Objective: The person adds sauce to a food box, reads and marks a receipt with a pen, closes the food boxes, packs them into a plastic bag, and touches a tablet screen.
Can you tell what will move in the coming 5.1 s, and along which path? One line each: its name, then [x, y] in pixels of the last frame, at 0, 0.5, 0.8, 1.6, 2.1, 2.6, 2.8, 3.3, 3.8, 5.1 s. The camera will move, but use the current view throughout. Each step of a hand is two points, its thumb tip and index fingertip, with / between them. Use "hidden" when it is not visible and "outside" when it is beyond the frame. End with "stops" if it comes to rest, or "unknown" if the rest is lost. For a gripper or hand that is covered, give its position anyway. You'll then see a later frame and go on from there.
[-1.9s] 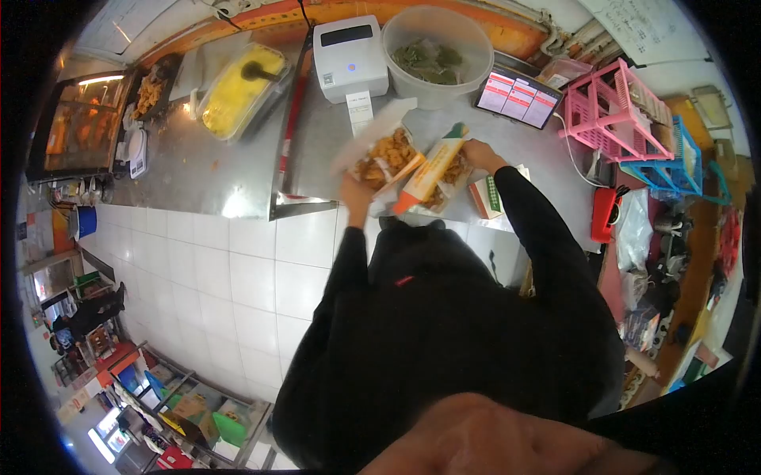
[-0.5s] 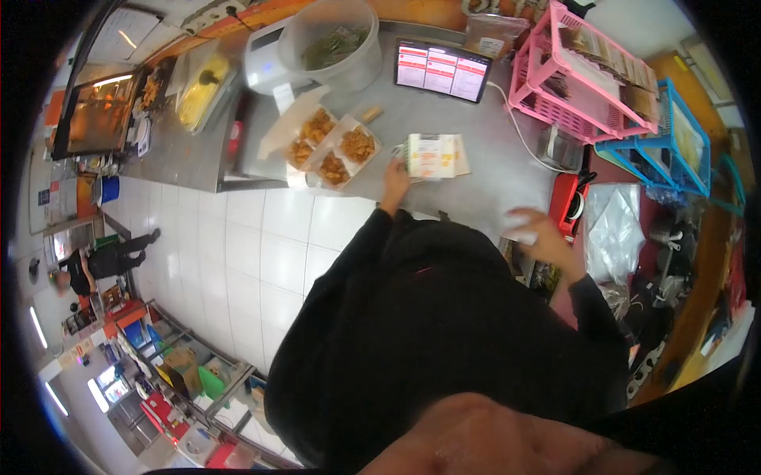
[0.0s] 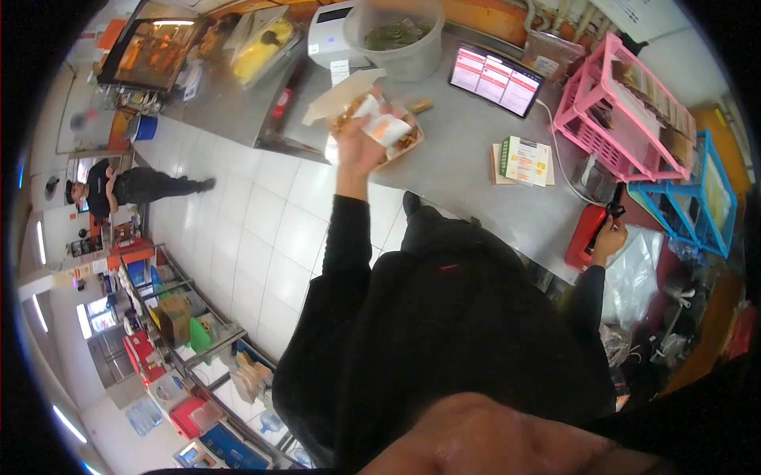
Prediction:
white receipt with orange highlights: [385, 127] [274, 135] [334, 131] [379, 139] [539, 194] [565, 186] [559, 167] [536, 170] [537, 169] [555, 151]
black pen: [614, 211] [497, 164] [420, 144] [486, 176] [619, 265] [611, 250] [608, 247] [633, 256] [595, 262] [623, 215]
left hand: [366, 117]/[379, 90] [261, 122]/[275, 113] [338, 130]/[329, 119] [330, 97]/[429, 79] [484, 127]/[604, 149] [563, 141]/[604, 136] [565, 148]/[589, 141] [513, 140]/[563, 127] [506, 144]/[560, 128] [527, 118]/[578, 110]
right hand: [609, 214]/[617, 219] [503, 146]/[509, 137] [414, 153]/[434, 140] [465, 164]/[473, 145] [662, 315]/[597, 249] [586, 236]/[589, 220] [580, 222]/[585, 209] [601, 233]/[608, 218] [544, 223]/[557, 214] [611, 216]/[615, 219]

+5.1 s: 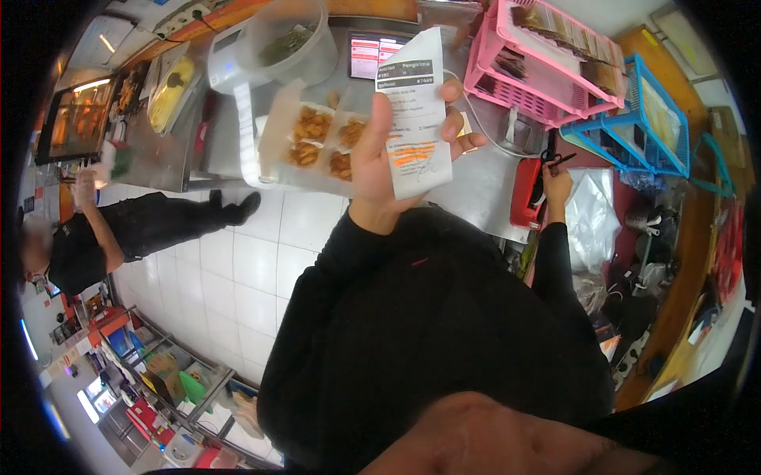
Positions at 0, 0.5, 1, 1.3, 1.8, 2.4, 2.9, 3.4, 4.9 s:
white receipt with orange highlights: [415, 119] [417, 112] [403, 102] [386, 89] [372, 94] [351, 137] [325, 144] [318, 150] [310, 152]
left hand: [369, 94]/[435, 64] [378, 89]/[435, 63] [385, 87]/[420, 71] [412, 91]/[395, 88] [382, 166]/[385, 160] [323, 158]/[324, 141] [307, 171]/[300, 170] [313, 185]/[305, 184] [309, 182]/[297, 184]
right hand: [547, 165]/[552, 167] [548, 167]/[554, 171] [478, 236]/[472, 233] [428, 182]/[414, 176] [377, 87]/[372, 80] [336, 138]/[339, 130] [298, 141]/[315, 123] [291, 151]/[303, 129] [283, 149]/[298, 131]

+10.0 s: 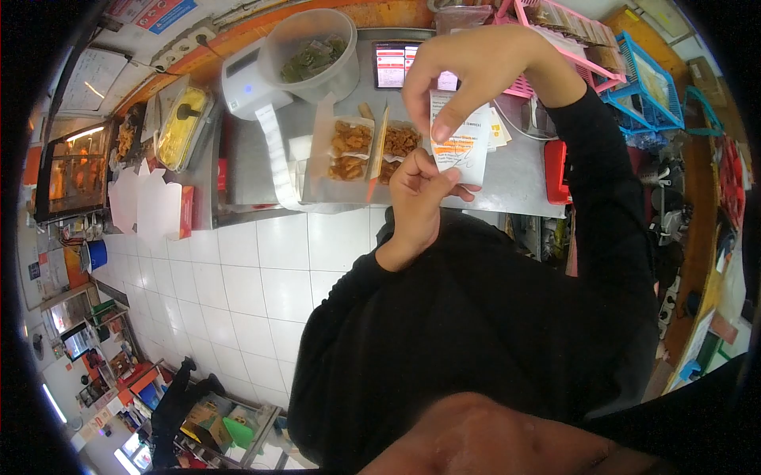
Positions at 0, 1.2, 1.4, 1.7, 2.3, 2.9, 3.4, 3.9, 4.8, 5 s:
white receipt with orange highlights: [460, 139] [452, 125] [450, 122] [448, 118] [450, 113] [454, 111] [456, 111] [458, 112] [460, 117] [462, 117]
left hand: [454, 170]/[436, 174] [444, 187]/[434, 174] [444, 187]/[437, 168] [446, 183]/[441, 154] [451, 177]/[444, 150] [453, 175]/[448, 147] [458, 175]/[452, 145] [460, 177]/[455, 143] [462, 180]/[455, 149] [463, 180]/[458, 150]
right hand: [441, 137]/[430, 120] [483, 148]/[484, 89] [480, 145]/[481, 85] [478, 139]/[478, 80] [478, 128]/[479, 71] [479, 125]/[480, 69] [481, 125]/[482, 68] [483, 126]/[484, 69] [485, 130]/[486, 76] [488, 131]/[489, 77]

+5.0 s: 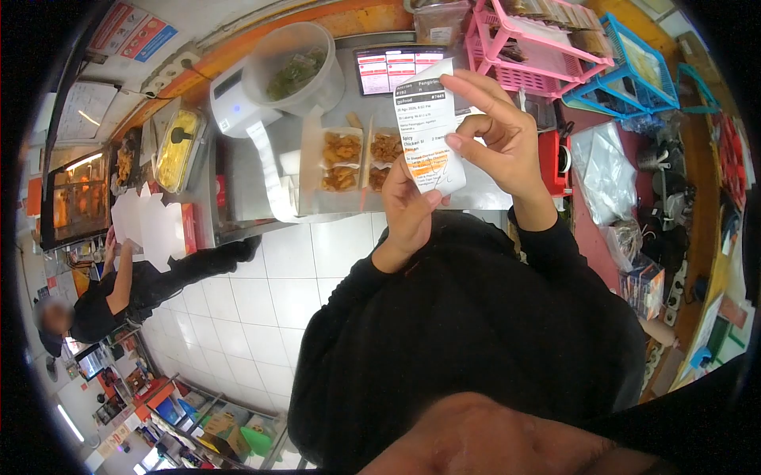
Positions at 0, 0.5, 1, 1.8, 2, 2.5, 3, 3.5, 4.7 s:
paper food box of darker sauced chicken: [383, 159] [383, 159] [383, 159] [383, 159] [383, 159] [386, 163] [426, 170] [434, 169] [438, 166]
white receipt with orange highlights: [427, 128] [492, 100] [583, 122] [537, 101] [530, 96] [537, 91] [566, 118] [565, 126] [529, 119]
stack of printed paper sleeves: hidden hidden [471, 129] [497, 127] stops
left hand: [435, 191]/[428, 161] [459, 154]/[461, 135] [470, 136]/[442, 133] [453, 206]/[451, 202] [426, 193]/[423, 202] [393, 189]/[368, 189] [410, 193]/[398, 178] [402, 186]/[396, 174] [512, 178]/[523, 151]
right hand: [454, 140]/[448, 83] [511, 123]/[520, 73] [594, 142]/[605, 105] [553, 111]/[551, 71] [545, 105]/[542, 64] [552, 115]/[556, 62] [581, 146]/[583, 85] [580, 155]/[583, 92] [544, 142]/[549, 87]

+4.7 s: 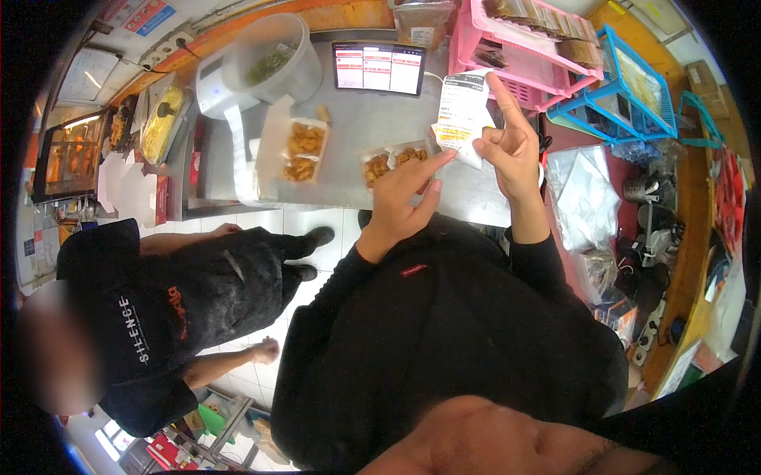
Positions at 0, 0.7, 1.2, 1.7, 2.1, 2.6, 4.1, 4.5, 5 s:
paper food box of golden fried chicken: [302, 152] [302, 152] [305, 152] [331, 164] [328, 154] stops
white receipt with orange highlights: [463, 116] [395, 110] [432, 87] [452, 114] [428, 105] [452, 108] [431, 182] [503, 288] [495, 273]
left hand: [436, 182]/[449, 152] [356, 167]/[343, 143] [304, 182]/[291, 186] [306, 190]/[294, 179] [365, 197]/[371, 184] [317, 180]/[304, 178] [398, 185]/[408, 190] [520, 274]/[528, 264] [447, 224]/[449, 210]
right hand: [478, 143]/[493, 81] [410, 116]/[394, 92] [439, 102]/[438, 80] [455, 124]/[460, 105] [433, 117]/[436, 92] [452, 125]/[456, 96] [428, 202]/[443, 170] [494, 299]/[509, 286] [495, 282]/[501, 262]

